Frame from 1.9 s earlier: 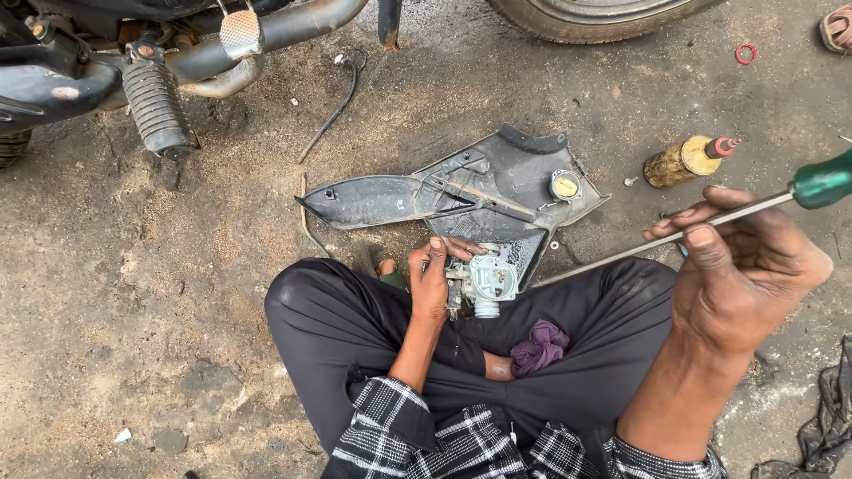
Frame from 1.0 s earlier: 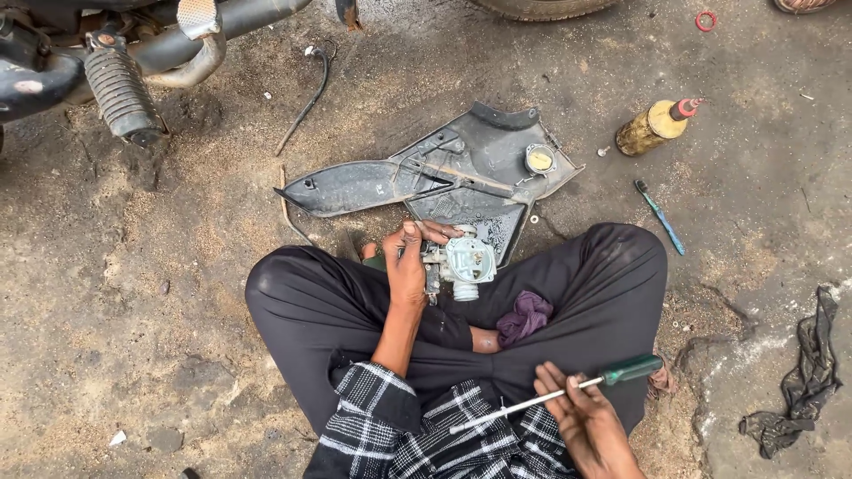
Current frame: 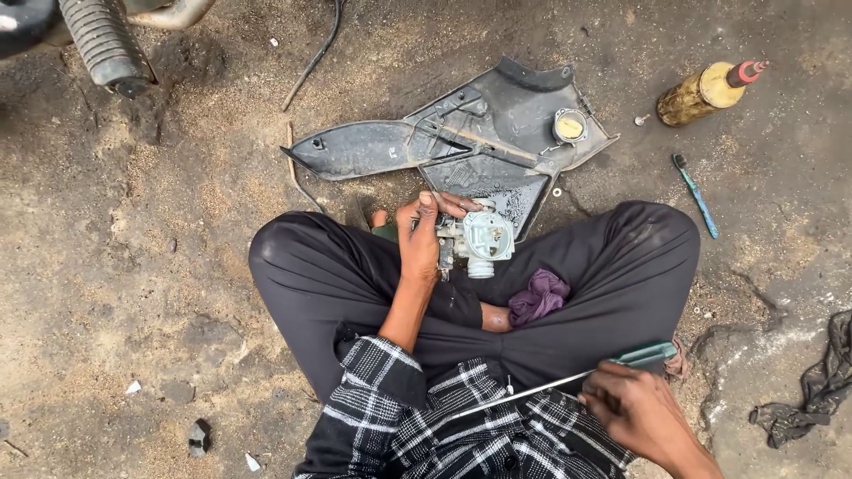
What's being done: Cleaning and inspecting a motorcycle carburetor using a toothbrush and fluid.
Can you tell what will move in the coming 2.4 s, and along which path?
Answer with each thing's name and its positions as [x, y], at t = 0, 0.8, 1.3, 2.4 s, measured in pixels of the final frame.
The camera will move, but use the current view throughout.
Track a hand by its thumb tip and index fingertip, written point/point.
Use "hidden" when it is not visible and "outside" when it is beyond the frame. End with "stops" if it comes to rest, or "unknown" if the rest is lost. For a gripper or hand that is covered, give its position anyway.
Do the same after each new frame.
green-handled screwdriver: [566, 381] [549, 341] [560, 345] [554, 355]
right hand: [589, 407]/[589, 398] [534, 348]/[541, 317] [576, 354]/[572, 336] [535, 226]/[539, 215]

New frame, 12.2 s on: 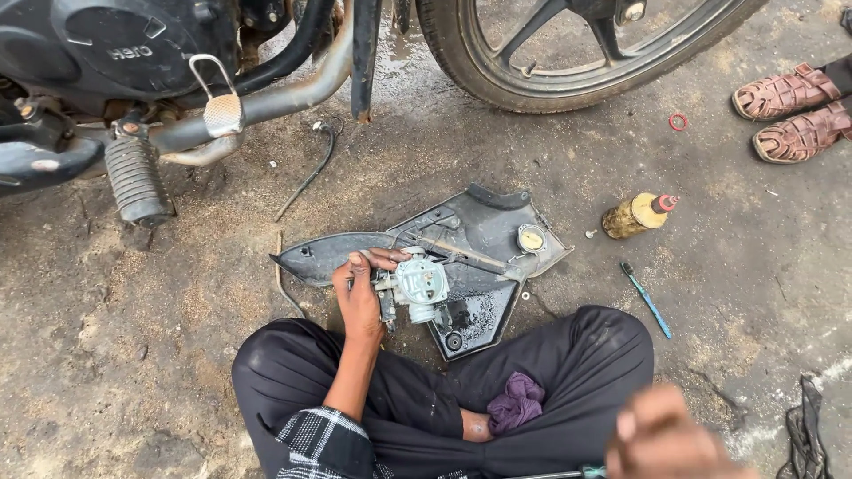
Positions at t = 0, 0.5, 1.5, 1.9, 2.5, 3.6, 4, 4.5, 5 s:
thicker brass jet: hidden hidden hidden hidden [444, 286] [487, 408] [517, 428] [545, 444] hidden
right hand: [597, 393]/[622, 389] [499, 240]/[502, 236] [431, 288]/[435, 271] [426, 290]/[433, 265] [449, 292]/[459, 273] [514, 435]/[617, 447] [556, 463]/[685, 474] [578, 477]/outside [520, 225]/[526, 220]

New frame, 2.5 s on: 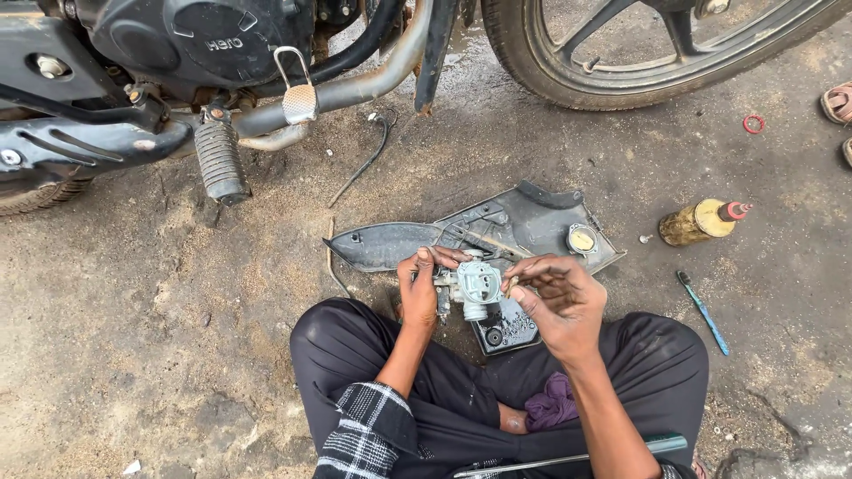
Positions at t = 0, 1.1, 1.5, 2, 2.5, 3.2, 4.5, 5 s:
silver carburetor: [473, 285] [465, 274] [467, 276] [463, 274] [469, 284] [481, 279] [472, 274] [468, 268]
thicker brass jet: [506, 285] [573, 408] [612, 430] [641, 449] hidden hidden hidden [597, 268]
right hand: [513, 291]/[524, 273] [603, 435]/[723, 460] [660, 466]/outside outside [579, 231]/[587, 226] [534, 249]/[524, 237] [533, 222]/[535, 216] [631, 414]/[629, 413]

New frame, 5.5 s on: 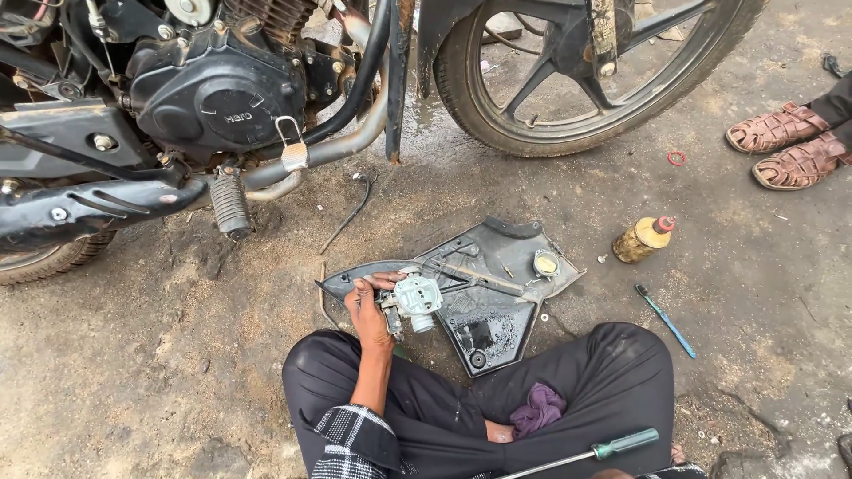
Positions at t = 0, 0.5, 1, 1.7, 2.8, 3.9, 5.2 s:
thin brass jet: hidden hidden hidden [480, 357] [514, 354] hidden hidden
left hand: [358, 279]/[390, 289] [357, 278]/[390, 289] [357, 278]/[389, 289] [367, 275]/[397, 286] [366, 273]/[395, 285] [369, 279]/[394, 294] [389, 271]/[406, 263]
right hand: [528, 431]/[525, 429] [543, 478]/[538, 473] [523, 446]/[514, 437] [466, 384]/[507, 379] [488, 371]/[548, 374] [501, 282]/[501, 279] [431, 321]/[425, 265]

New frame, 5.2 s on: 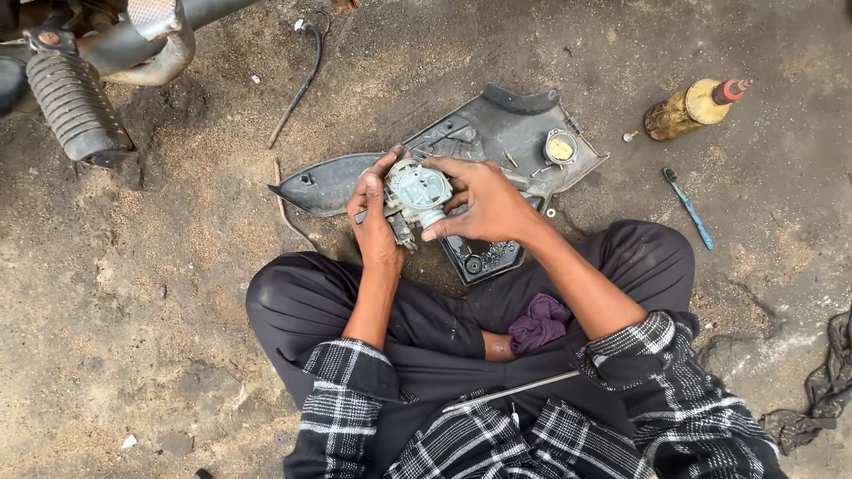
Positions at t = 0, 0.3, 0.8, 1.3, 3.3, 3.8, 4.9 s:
left hand: [372, 176]/[394, 159] [378, 177]/[402, 164] [373, 179]/[393, 176] [386, 177]/[405, 175] [377, 171]/[391, 169] stops
right hand: [430, 240]/[420, 163] [427, 240]/[422, 160] [511, 224]/[508, 167] [572, 215]/[574, 202] unknown

